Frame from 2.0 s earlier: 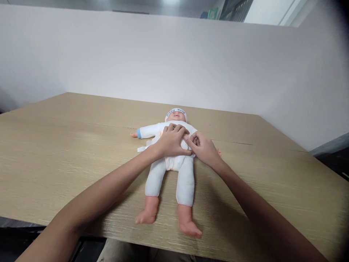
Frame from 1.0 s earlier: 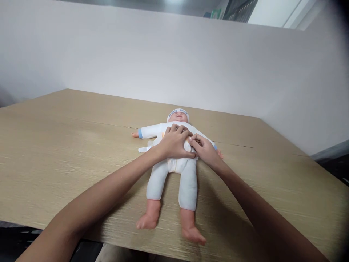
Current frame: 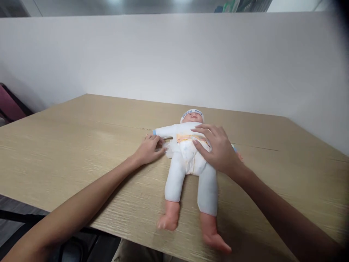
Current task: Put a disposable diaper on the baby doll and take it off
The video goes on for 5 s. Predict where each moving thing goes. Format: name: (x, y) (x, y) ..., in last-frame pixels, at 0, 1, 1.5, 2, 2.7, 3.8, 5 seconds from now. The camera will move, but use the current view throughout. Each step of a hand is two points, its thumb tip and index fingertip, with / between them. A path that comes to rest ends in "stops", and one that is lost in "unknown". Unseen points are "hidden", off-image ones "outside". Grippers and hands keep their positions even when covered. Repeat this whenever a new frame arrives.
left hand: (165, 149)/(163, 144) (173, 131)/(165, 140) (183, 127)/(183, 138) (180, 133)/(177, 135) (192, 176)/(180, 169) (189, 168)/(179, 160) (190, 170)/(188, 166)
right hand: (195, 141)/(191, 131) (176, 136)/(175, 137) (182, 135)/(192, 142) (194, 136)/(196, 136) (199, 178)/(203, 178) (200, 171)/(211, 166) (199, 171)/(204, 173)

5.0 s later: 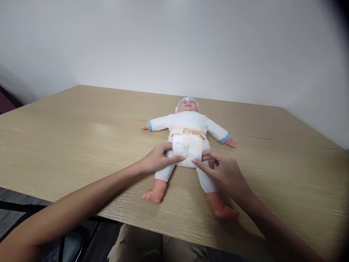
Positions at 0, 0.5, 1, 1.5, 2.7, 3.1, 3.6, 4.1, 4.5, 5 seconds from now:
baby doll in white outfit: (187, 141) (187, 141) (187, 141) (187, 141) (187, 141) (187, 141) (187, 141) (204, 173) outside outside
white disposable diaper: (188, 147) (187, 146) (187, 144) (187, 144) (187, 145) (186, 144) (187, 144) (209, 182) outside outside
left hand: (185, 157)/(183, 154) (182, 158)/(186, 153) (178, 155)/(183, 150) (177, 153)/(182, 147) (176, 145)/(177, 148) (174, 145)/(170, 148) (167, 132)/(162, 114) (169, 156)/(159, 137) outside outside
right hand: (194, 158)/(200, 160) (192, 160)/(200, 168) (194, 158)/(201, 161) (194, 158)/(201, 160) (194, 156)/(199, 159) (198, 157)/(201, 158) (220, 137)/(227, 125) (224, 145)/(220, 136) outside outside/(177, 241)

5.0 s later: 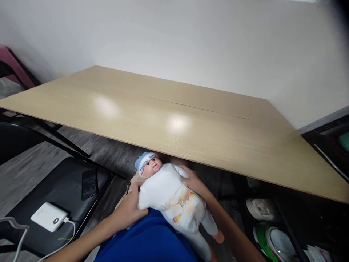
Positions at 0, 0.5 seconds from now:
left hand: (145, 208)/(145, 189) (165, 205)/(164, 187)
right hand: (179, 176)/(175, 168) (184, 185)/(182, 184)

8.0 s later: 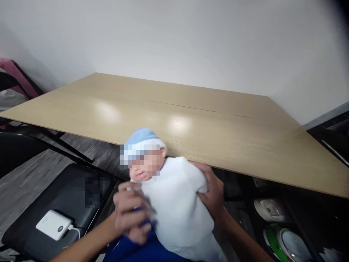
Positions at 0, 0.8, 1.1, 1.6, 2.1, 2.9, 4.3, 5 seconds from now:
baby doll in white outfit: (176, 202) (193, 162) (193, 159) (192, 149) (190, 143) (190, 142) (190, 142) (190, 136)
right hand: (192, 179)/(190, 165) (218, 149)/(221, 145) (219, 153)/(224, 149) (217, 146)/(223, 146) (215, 142)/(222, 142) (236, 150)/(236, 145) (231, 149)/(231, 138) (212, 135)/(213, 127)

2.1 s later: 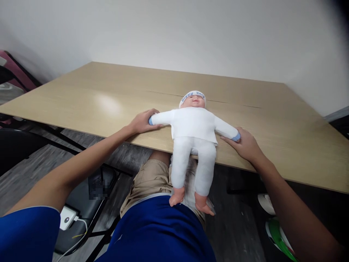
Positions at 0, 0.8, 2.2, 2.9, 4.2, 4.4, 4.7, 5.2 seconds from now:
baby doll in white outfit: (194, 138) (194, 137) (194, 137) (194, 130) (193, 96) stops
left hand: (162, 127)/(159, 115) (148, 124)/(144, 124) (144, 121)/(146, 121) (159, 119)/(157, 111) (164, 90)/(161, 88) (159, 84)/(158, 88) (159, 85)/(157, 90) (160, 88)/(157, 91)
right hand: (222, 137)/(230, 136) (246, 146)/(246, 140) (241, 146)/(241, 133) (219, 129)/(220, 121) unknown

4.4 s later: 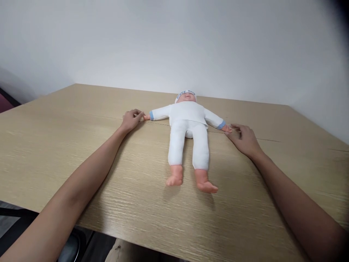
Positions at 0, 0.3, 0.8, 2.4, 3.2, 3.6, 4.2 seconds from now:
right hand: (226, 131)/(227, 125) (230, 132)/(231, 127) (229, 134)/(230, 129) (230, 134)/(230, 130) (230, 134)/(231, 130) (230, 134)/(231, 130) (232, 141)/(234, 134)

